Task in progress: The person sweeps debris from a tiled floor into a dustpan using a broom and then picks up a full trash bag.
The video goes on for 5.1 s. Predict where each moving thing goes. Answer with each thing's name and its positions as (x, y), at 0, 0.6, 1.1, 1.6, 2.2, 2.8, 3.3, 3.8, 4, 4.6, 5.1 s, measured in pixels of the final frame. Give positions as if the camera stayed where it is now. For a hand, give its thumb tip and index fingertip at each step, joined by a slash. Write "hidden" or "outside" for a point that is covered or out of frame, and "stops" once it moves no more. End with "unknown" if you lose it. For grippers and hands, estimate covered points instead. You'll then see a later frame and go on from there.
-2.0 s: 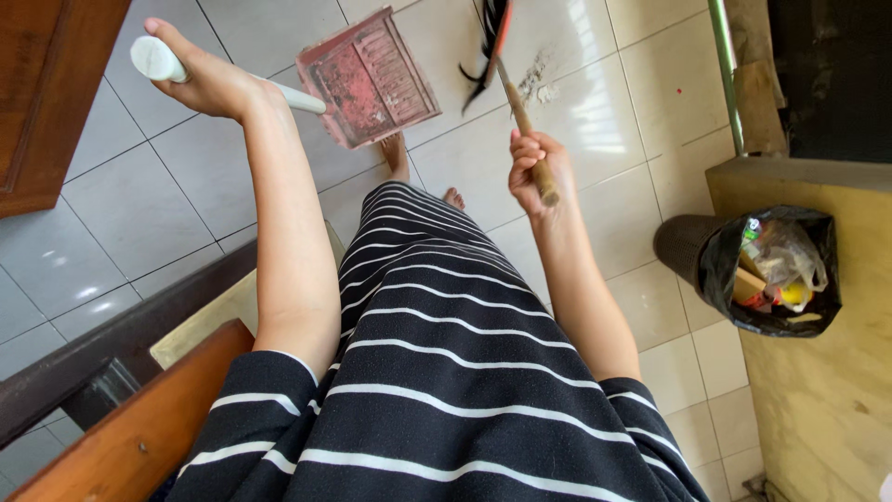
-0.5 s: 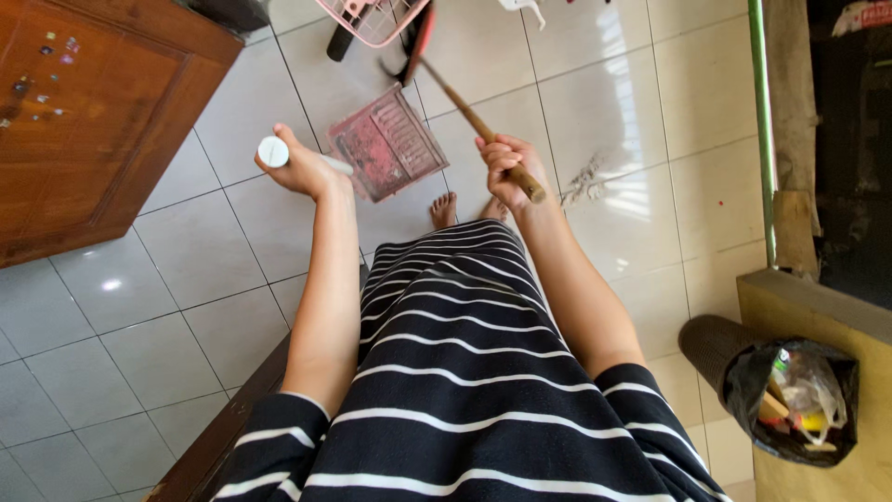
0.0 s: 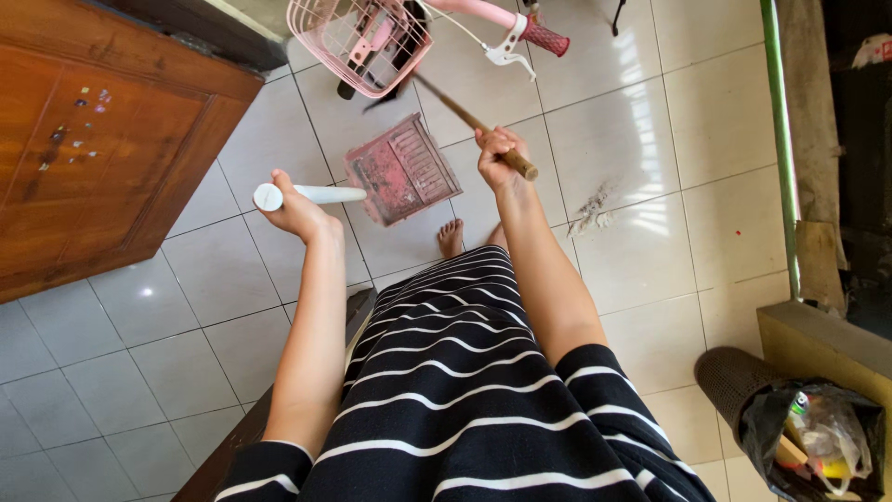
pink dustpan with long white handle: (396, 173) (437, 150) (438, 188) (457, 179) (451, 180) (468, 204) (478, 218) (518, 236) (535, 246) (610, 241) (699, 262)
broom with wooden handle and black bristles: (446, 100) (560, 85) (574, 163) (559, 102) (589, 166) (584, 225) (564, 211) (633, 304) (648, 325) (735, 374) (735, 397)
left hand: (275, 175)/(275, 182) (304, 151)/(306, 162) (351, 144)/(346, 149) (354, 150)/(349, 156) (382, 141)/(374, 145) (395, 154)/(389, 157) (415, 166)/(406, 167) (476, 181)/(466, 180) (504, 188)/(494, 185) (623, 168)/(609, 168) (741, 186)/(722, 182)
right hand: (499, 127)/(482, 131) (596, 136)/(579, 126) (614, 205)/(592, 191) (574, 146)/(560, 139) (623, 218)/(605, 206) (572, 265)/(563, 260) (590, 262)/(576, 253) (641, 354)/(629, 343) (655, 391)/(645, 381) (685, 391)/(674, 380) (680, 387)/(676, 388)

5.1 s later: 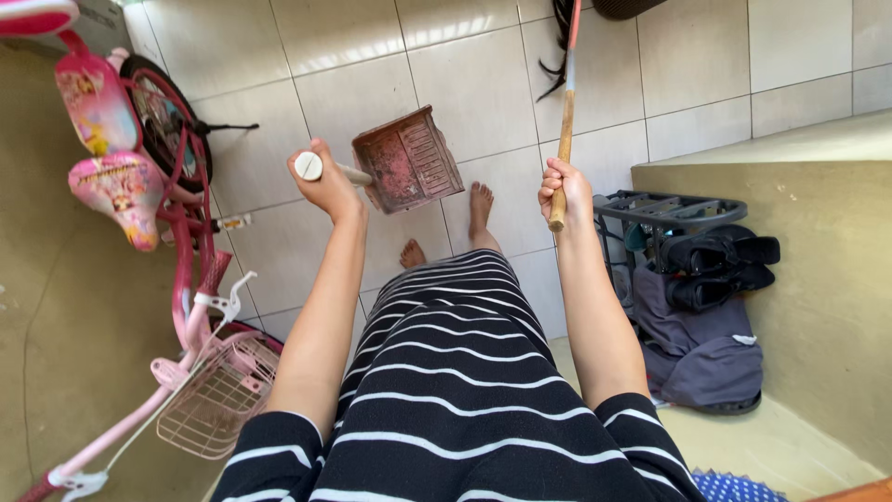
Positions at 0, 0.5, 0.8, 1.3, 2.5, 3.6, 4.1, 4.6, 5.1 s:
pink dustpan with long white handle: (401, 163) (451, 85) (452, 79) (439, 60) (410, 86) (398, 137) (403, 108) (403, 103) (407, 135)
broom with wooden handle and black bristles: (569, 100) (610, 32) (581, 46) outside (508, 9) (503, 15) outside outside outside
left hand: (316, 143)/(315, 156) (340, 102)/(341, 112) (354, 80)/(353, 92) (345, 89)/(346, 102) (334, 96)/(332, 107) (314, 146)/(316, 156) (306, 131)/(309, 140) (315, 153)/(318, 163) (316, 168)/(321, 177)
right hand: (553, 158)/(554, 162) (583, 97)/(581, 99) (573, 133)/(579, 126) (561, 61)/(563, 65) (565, 90)/(565, 87) (572, 101)/(568, 88) (623, 82)/(628, 70) (575, 62)/(578, 59) (565, 69)/(564, 56)

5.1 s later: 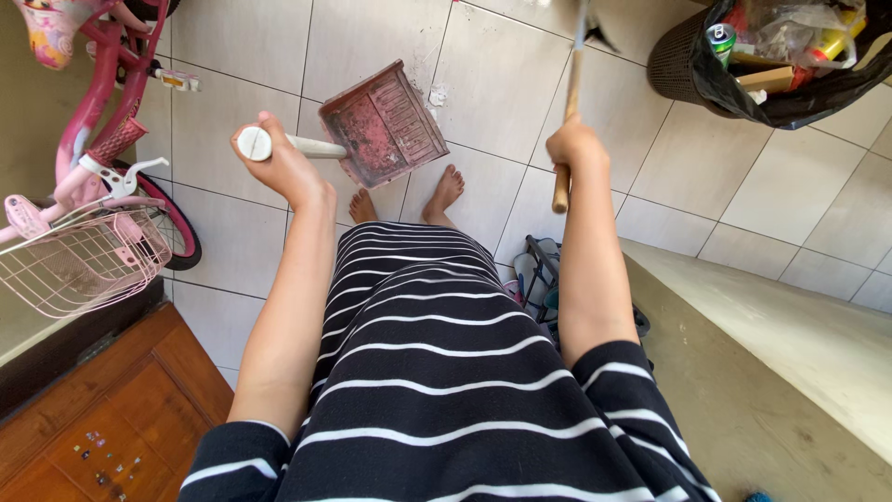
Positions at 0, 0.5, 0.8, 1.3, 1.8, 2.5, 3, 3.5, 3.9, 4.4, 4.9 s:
pink dustpan with long white handle: (379, 128) (376, 101) (350, 87) (340, 107) (330, 91) (266, 96) (245, 58) (290, 36) (290, 28) (259, 16) (258, 6)
broom with wooden handle and black bristles: (577, 59) (531, 86) (576, 30) (494, 12) (468, 22) outside outside outside outside outside outside
left hand: (260, 116)/(263, 125) (249, 98)/(256, 109) (239, 116)/(242, 131) (233, 135)/(238, 151) (229, 119)/(236, 133) (195, 128)/(199, 145) (189, 116)/(197, 133) (246, 132)/(256, 144) (253, 138)/(263, 148) (235, 114)/(246, 126) (248, 117)/(255, 128)
right hand: (566, 144)/(575, 128) (559, 188)/(565, 173) (563, 115)/(566, 116) (506, 86)/(517, 49) (540, 135)/(536, 112) (447, 78)/(455, 49) (447, 0)/outside outside outside outside outside

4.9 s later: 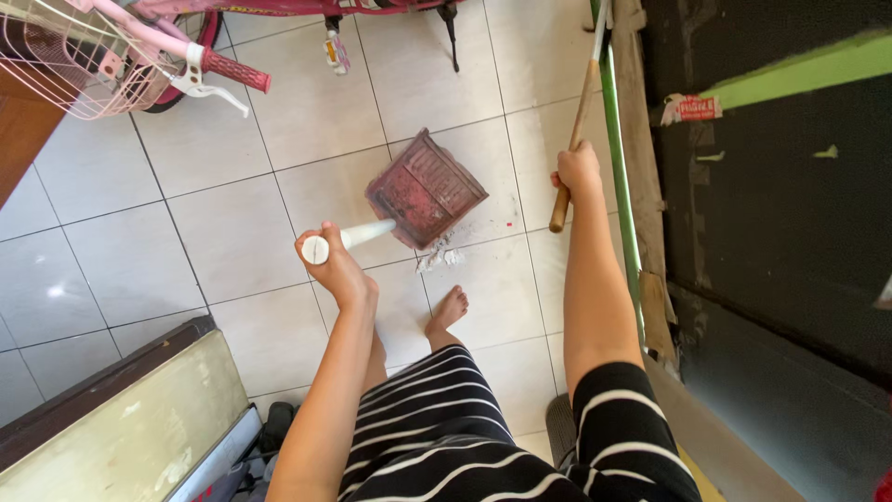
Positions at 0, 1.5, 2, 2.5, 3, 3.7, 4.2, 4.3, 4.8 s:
pink dustpan with long white handle: (422, 192) (407, 193) (386, 196) (378, 207) (341, 286) (238, 365) (224, 300) (223, 285) (218, 211)
broom with wooden handle and black bristles: (592, 70) (560, 89) (532, 74) (534, 114) (498, 223) (412, 323) (310, 239) (298, 206) (332, 168)
left hand: (324, 226)/(319, 234) (317, 241)/(314, 252) (301, 248)/(301, 258) (291, 259)/(290, 269) (245, 300)/(244, 307) (136, 355)/(138, 360) (89, 323)/(90, 326) (82, 308)/(83, 313) (65, 246)/(67, 253)
right hand: (568, 158)/(572, 149) (540, 187)/(554, 170) (541, 183)/(552, 153) (549, 227)/(560, 194) (509, 326)/(522, 300) (417, 431)/(431, 413) (351, 306)/(349, 303) (344, 270)/(339, 271) (343, 242)/(340, 238)

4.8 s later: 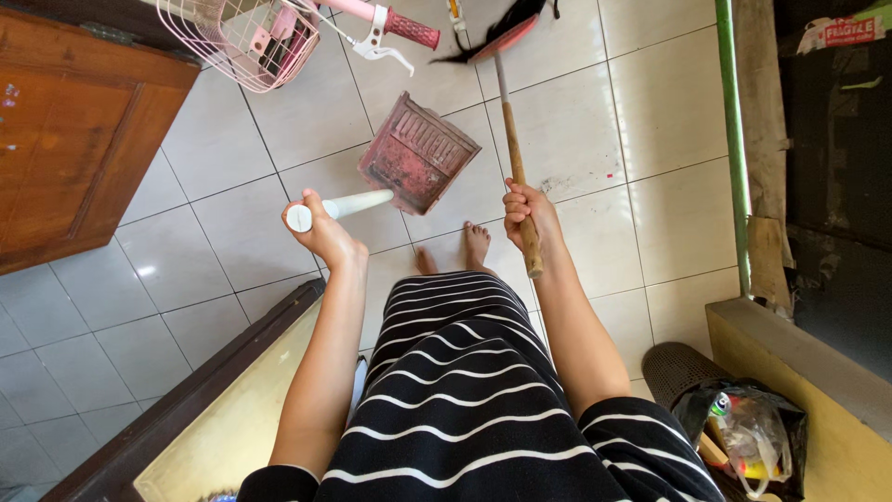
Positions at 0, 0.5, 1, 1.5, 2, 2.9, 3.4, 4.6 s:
pink dustpan with long white handle: (417, 158) (424, 129) (385, 130) (388, 140) (438, 155) (463, 154) (421, 142) (334, 124)
broom with wooden handle and black bristles: (507, 110) (503, 36) (473, 131) (486, 216) (513, 129) (533, 195) (506, 167) (433, 215)
left hand: (305, 195)/(303, 202) (328, 135)/(323, 145) (316, 95)/(307, 100) (342, 103)/(331, 105) (356, 107)/(346, 107) (401, 117)/(391, 117) (360, 110)/(350, 111) (301, 91)/(290, 88)
right hand: (516, 182)/(512, 179) (513, 81)/(508, 83) (472, 198)/(471, 198) (450, 285)/(453, 281) (494, 186)/(494, 186) (498, 274)/(497, 267) (499, 236)/(495, 233) (412, 276)/(419, 268)

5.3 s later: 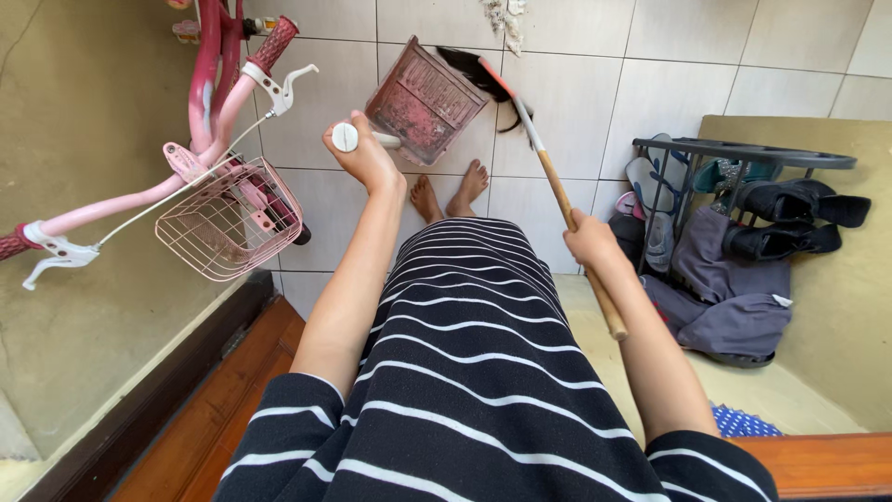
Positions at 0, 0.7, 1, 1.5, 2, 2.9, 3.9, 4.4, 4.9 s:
pink dustpan with long white handle: (425, 106) (422, 126) (424, 123) (448, 85) (451, 5) outside outside outside outside
broom with wooden handle and black bristles: (545, 159) (570, 55) (558, 124) (569, 56) outside outside outside outside outside
left hand: (353, 115)/(348, 123) (350, 141)/(344, 148) (359, 122)/(346, 128) (380, 91)/(361, 90) outside outside outside outside outside
right hand: (565, 231)/(569, 226) (581, 140)/(580, 123) (581, 205)/(581, 188) (581, 136)/(578, 122) (633, 78)/(653, 55) outside (625, 13)/outside outside outside

